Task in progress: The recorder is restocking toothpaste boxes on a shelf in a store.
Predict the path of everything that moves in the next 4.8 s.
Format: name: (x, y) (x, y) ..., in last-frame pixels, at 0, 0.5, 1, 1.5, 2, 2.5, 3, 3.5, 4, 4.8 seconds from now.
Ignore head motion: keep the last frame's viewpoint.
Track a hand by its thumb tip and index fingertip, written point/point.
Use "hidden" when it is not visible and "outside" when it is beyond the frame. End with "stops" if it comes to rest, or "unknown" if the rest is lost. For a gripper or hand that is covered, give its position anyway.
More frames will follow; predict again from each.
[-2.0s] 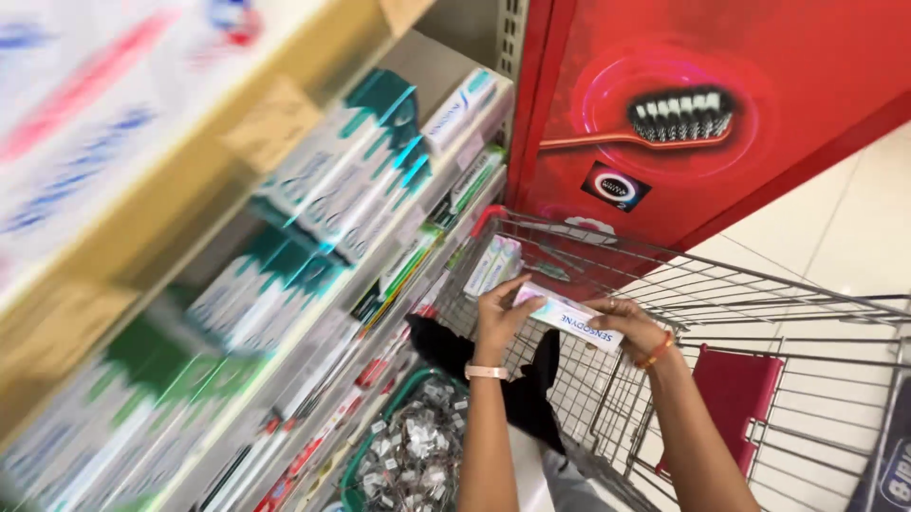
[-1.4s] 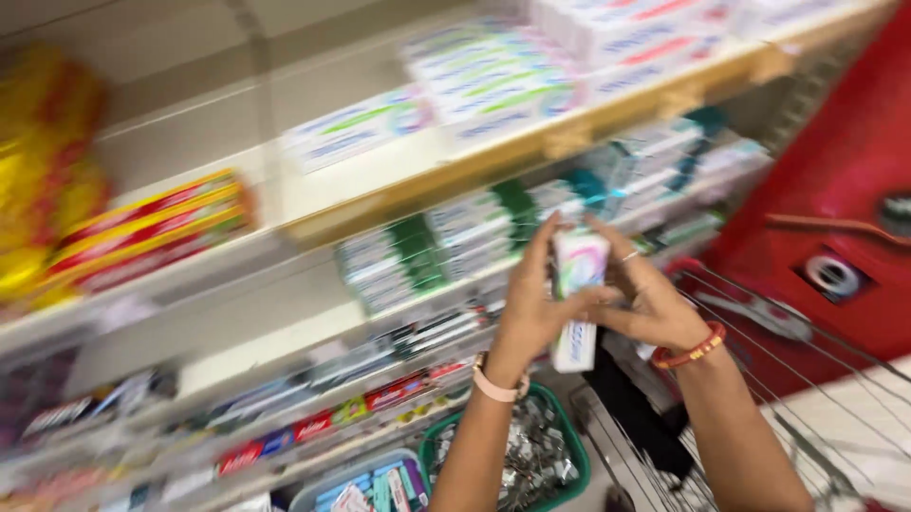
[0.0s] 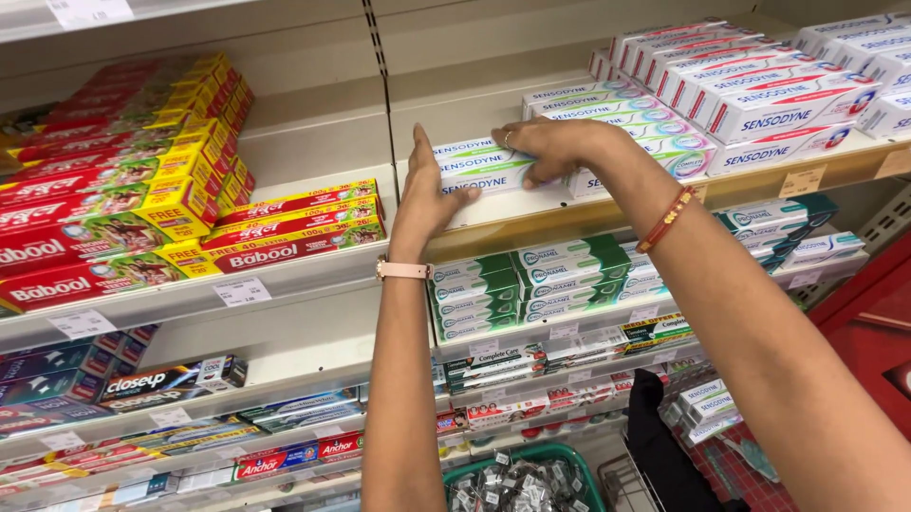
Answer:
white Sensodyne toothpaste box: (484, 176) (481, 175) (459, 202) stops
white Sensodyne toothpaste box: hidden hidden hidden hidden (721, 384) (715, 396) (775, 408) (717, 352) (467, 230) (468, 222)
left hand: (477, 192)/(412, 125) (474, 193)/(422, 136) (485, 184)/(416, 116) (748, 358)/(758, 333) (694, 415)/(692, 394) (692, 400)/(689, 382) (754, 393)/(738, 370) (669, 358)/(644, 317) (415, 267)/(377, 235) (436, 244)/(379, 194)
right hand: (528, 187)/(494, 136) (528, 186)/(492, 132) (563, 183)/(554, 106) (751, 336)/(752, 317) (743, 407)/(740, 387) (737, 400)/(729, 383) (798, 429)/(808, 405) (777, 383)/(807, 342) (516, 254)/(544, 209) (497, 242)/(487, 184)

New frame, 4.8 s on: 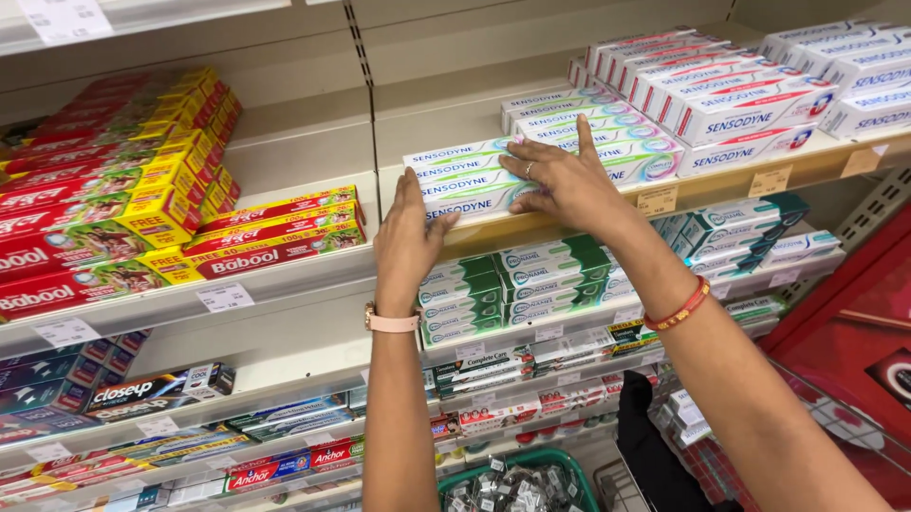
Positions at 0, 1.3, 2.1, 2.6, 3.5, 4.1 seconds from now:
white Sensodyne toothpaste box: (481, 203) (481, 184) stops
white Sensodyne toothpaste box: hidden hidden (703, 396) (773, 371) (550, 143) (479, 137)
left hand: (457, 214)/(406, 169) (759, 372)/(765, 349) (668, 408)/(662, 407) (730, 380)/(715, 375) (508, 154)/(447, 129) (428, 153)/(390, 137)
right hand: (512, 213)/(502, 160) (775, 360)/(780, 348) (722, 398)/(737, 367) (799, 384)/(822, 374) (600, 157)/(636, 122) (523, 157)/(544, 101)

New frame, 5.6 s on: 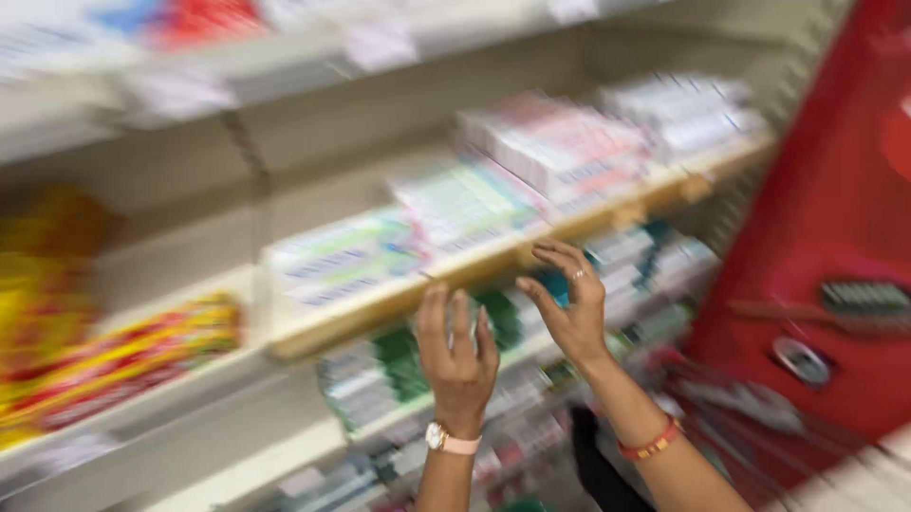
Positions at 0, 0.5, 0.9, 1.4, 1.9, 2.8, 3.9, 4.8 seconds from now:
white Sensodyne toothpaste box: hidden hidden hidden (708, 490) (725, 454) (438, 289) (350, 267) (277, 298)
left hand: (479, 313)/(457, 293) (663, 472)/(653, 451) (657, 475)/(649, 440) (686, 477)/(690, 485) (702, 458)/(669, 433) (361, 329)/(300, 271) (235, 227)/(274, 242) (496, 319)/(473, 283)
right hand: (520, 284)/(536, 253) (673, 479)/(675, 471) (680, 493)/(686, 479) (725, 469)/(739, 458) (780, 454)/(793, 442) (509, 285)/(530, 249) (385, 172)/(387, 204) (545, 259)/(545, 236)

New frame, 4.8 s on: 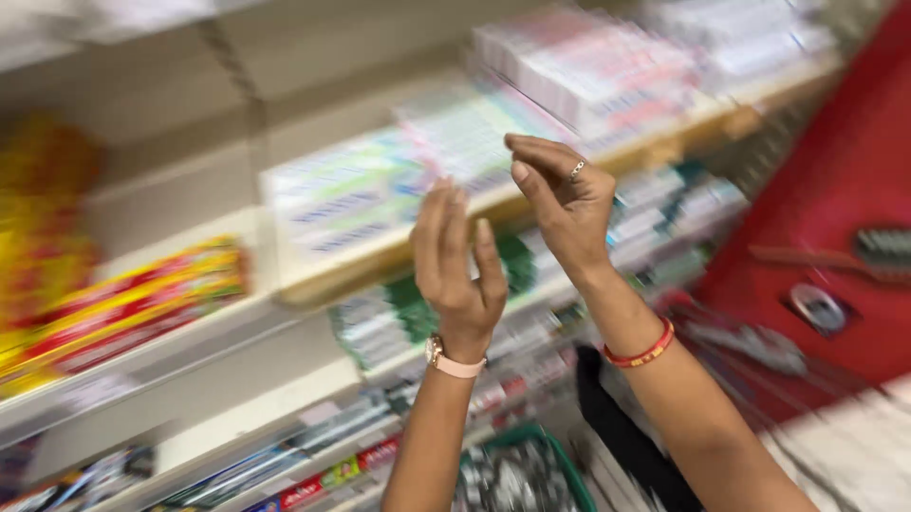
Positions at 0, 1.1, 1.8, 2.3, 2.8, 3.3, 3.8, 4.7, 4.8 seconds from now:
white Sensodyne toothpaste box: hidden (630, 373) (681, 359) (563, 337) (126, 136) (190, 157) (199, 163) hidden hidden
left hand: (474, 223)/(451, 191) (598, 388)/(597, 391) (635, 374)/(630, 372) (492, 357)/(438, 312) (48, 131)/(78, 161) (119, 172)/(139, 207) (124, 178)/(147, 222) (681, 342)/(685, 318) (698, 383)/(697, 363)
right hand: (519, 163)/(519, 141) (648, 369)/(657, 352) (711, 363)/(726, 361) (625, 328)/(666, 300) (256, 90)/(272, 89) (275, 100)/(305, 136) (280, 91)/(319, 144) (679, 305)/(674, 296) (705, 354)/(700, 348)

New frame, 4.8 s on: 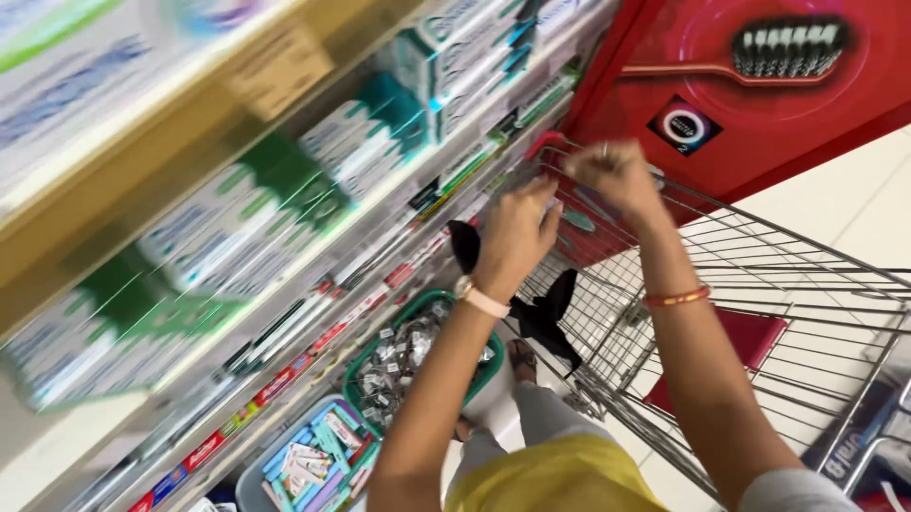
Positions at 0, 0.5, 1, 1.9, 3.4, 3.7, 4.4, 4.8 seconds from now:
white Sensodyne toothpaste box: hidden (530, 220) (543, 234) outside outside outside stops
left hand: (556, 204)/(555, 183) (519, 253)/(512, 248) (533, 246)/(528, 237) outside outside (275, 78)/outside (500, 237)/(491, 222) (505, 231)/(500, 228)
right hand: (570, 170)/(566, 165) (561, 236)/(552, 214) (560, 231)/(551, 222) outside outside (312, 8)/outside (528, 218)/(518, 198) (526, 206)/(518, 200)

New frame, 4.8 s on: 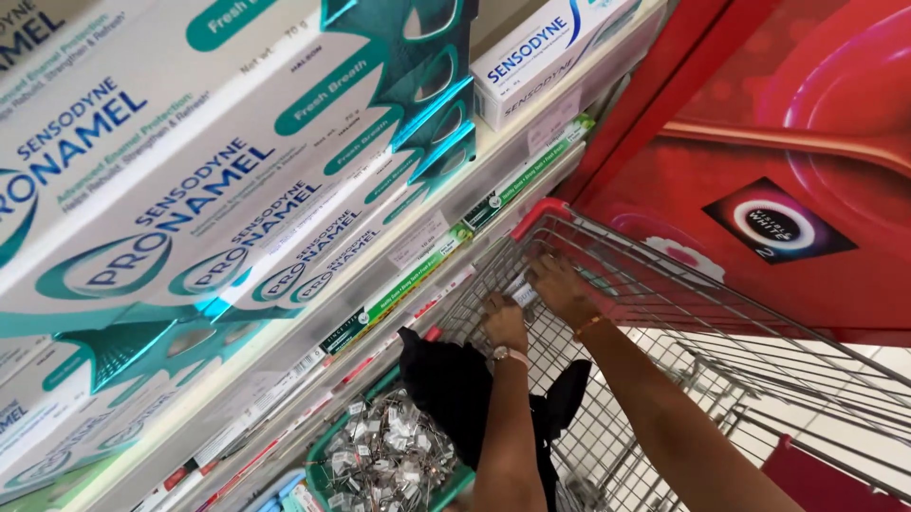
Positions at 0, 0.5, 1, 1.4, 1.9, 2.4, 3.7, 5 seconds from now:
white Sensodyne toothpaste box: (521, 293) (548, 346) hidden hidden hidden hidden hidden hidden
white Sensodyne toothpaste box: hidden (534, 279) (534, 279) (534, 279) (534, 279) (534, 279) (520, 268) outside
left hand: (510, 308)/(503, 303) (505, 381)/(495, 355) unknown
right hand: (538, 283)/(528, 272) (587, 347)/(579, 310) unknown

